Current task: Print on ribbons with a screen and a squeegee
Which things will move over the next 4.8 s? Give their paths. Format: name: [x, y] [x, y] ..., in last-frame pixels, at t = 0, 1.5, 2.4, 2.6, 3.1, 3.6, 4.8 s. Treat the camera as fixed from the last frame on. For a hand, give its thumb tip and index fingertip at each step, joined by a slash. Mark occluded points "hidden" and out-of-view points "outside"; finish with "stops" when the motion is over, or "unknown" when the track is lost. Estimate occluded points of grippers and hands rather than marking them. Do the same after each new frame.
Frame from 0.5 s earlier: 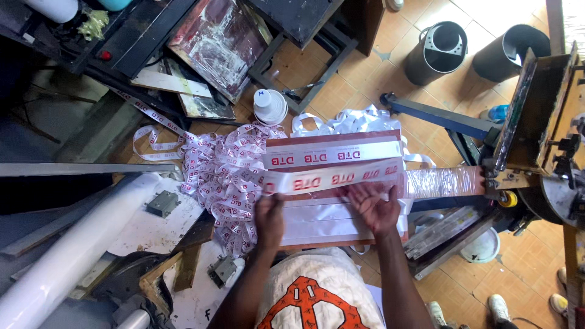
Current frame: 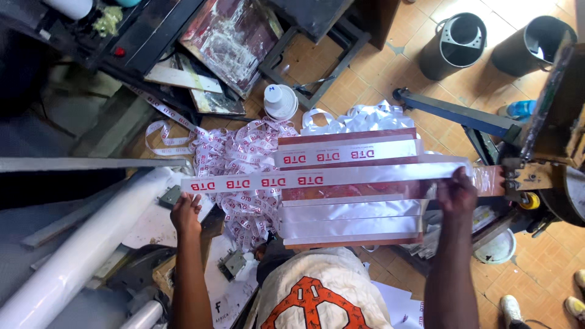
white satin ribbon with red DTB print: [324, 177] [288, 180] [337, 172] stops
white satin ribbon with red DTB print: [346, 154] [346, 154] [346, 154] [346, 154] [345, 157] [325, 153] [304, 167]
left hand: [187, 193]/[187, 194] [161, 195]/[165, 197] [261, 157]/[279, 166] [261, 153]/[277, 165] [282, 164]/[282, 165] [239, 163]/[241, 164] [186, 184]/[193, 183]
right hand: [463, 168]/[459, 175] [416, 167]/[428, 167] [400, 179]/[401, 171] [383, 185]/[385, 179] [367, 179]/[364, 180] [438, 149]/[420, 141] [411, 157]/[418, 159]

